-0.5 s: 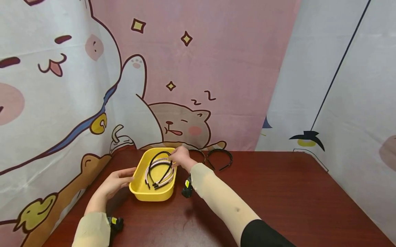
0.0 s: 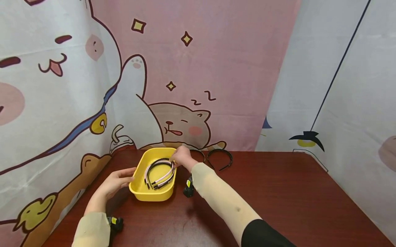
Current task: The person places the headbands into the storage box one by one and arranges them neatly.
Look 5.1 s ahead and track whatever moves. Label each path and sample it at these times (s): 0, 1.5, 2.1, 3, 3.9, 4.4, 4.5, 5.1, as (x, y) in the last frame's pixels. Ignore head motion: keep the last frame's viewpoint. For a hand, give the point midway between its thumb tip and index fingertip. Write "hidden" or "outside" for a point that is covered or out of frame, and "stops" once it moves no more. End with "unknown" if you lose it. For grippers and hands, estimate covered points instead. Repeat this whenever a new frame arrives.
right hand: (175, 160) (225, 146) (236, 152) (235, 157) stops

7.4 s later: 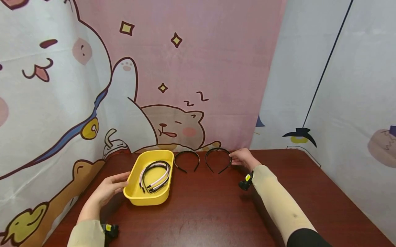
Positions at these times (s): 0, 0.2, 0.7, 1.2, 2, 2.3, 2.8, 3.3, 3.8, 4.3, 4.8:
black toothed headband: (218, 159) (218, 159) (214, 159) (213, 159) (212, 158) (211, 158) (209, 158) (204, 158) (199, 158) (193, 158) (186, 157)
right hand: (234, 156) (234, 156) (230, 155) (229, 154) (228, 153) (228, 153) (225, 154) (221, 154) (215, 154) (210, 153) (202, 153)

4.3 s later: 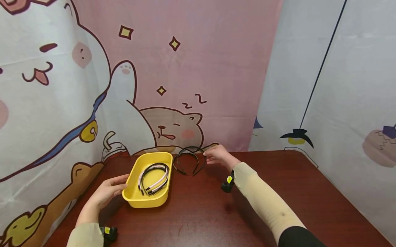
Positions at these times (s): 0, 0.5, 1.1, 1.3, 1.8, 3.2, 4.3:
black toothed headband: (191, 159) (184, 159) (175, 159) (172, 160) (163, 163) (153, 170) (155, 173)
right hand: (208, 155) (201, 154) (192, 154) (189, 155) (181, 157) (170, 161) (169, 165)

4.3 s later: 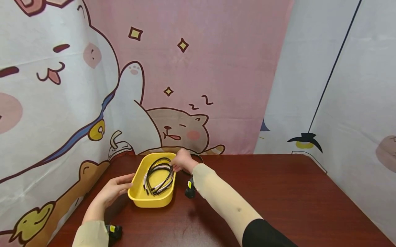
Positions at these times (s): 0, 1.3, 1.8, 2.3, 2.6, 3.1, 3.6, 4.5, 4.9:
right hand: (175, 166) (190, 154) (203, 152) (209, 152) (210, 153) (206, 156) (204, 159) (208, 163) (211, 163)

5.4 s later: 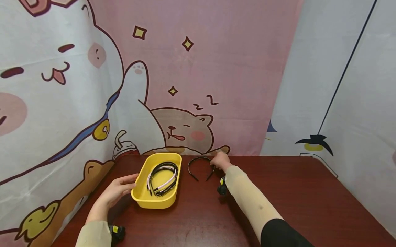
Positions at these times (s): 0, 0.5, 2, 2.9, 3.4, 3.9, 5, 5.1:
thin dark brown headband: (201, 167) (204, 170) (208, 172) (207, 171) (206, 174) (204, 173) (199, 169) (198, 169)

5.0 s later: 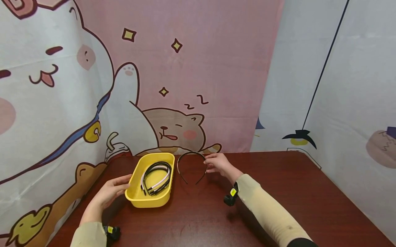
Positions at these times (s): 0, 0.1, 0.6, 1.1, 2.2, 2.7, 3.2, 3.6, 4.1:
thin dark brown headband: (192, 167) (191, 167) (186, 166) (180, 166) (165, 165) (159, 168) (156, 169) (156, 169) (158, 172)
right hand: (209, 161) (208, 161) (202, 161) (197, 160) (182, 159) (176, 160) (173, 161) stops

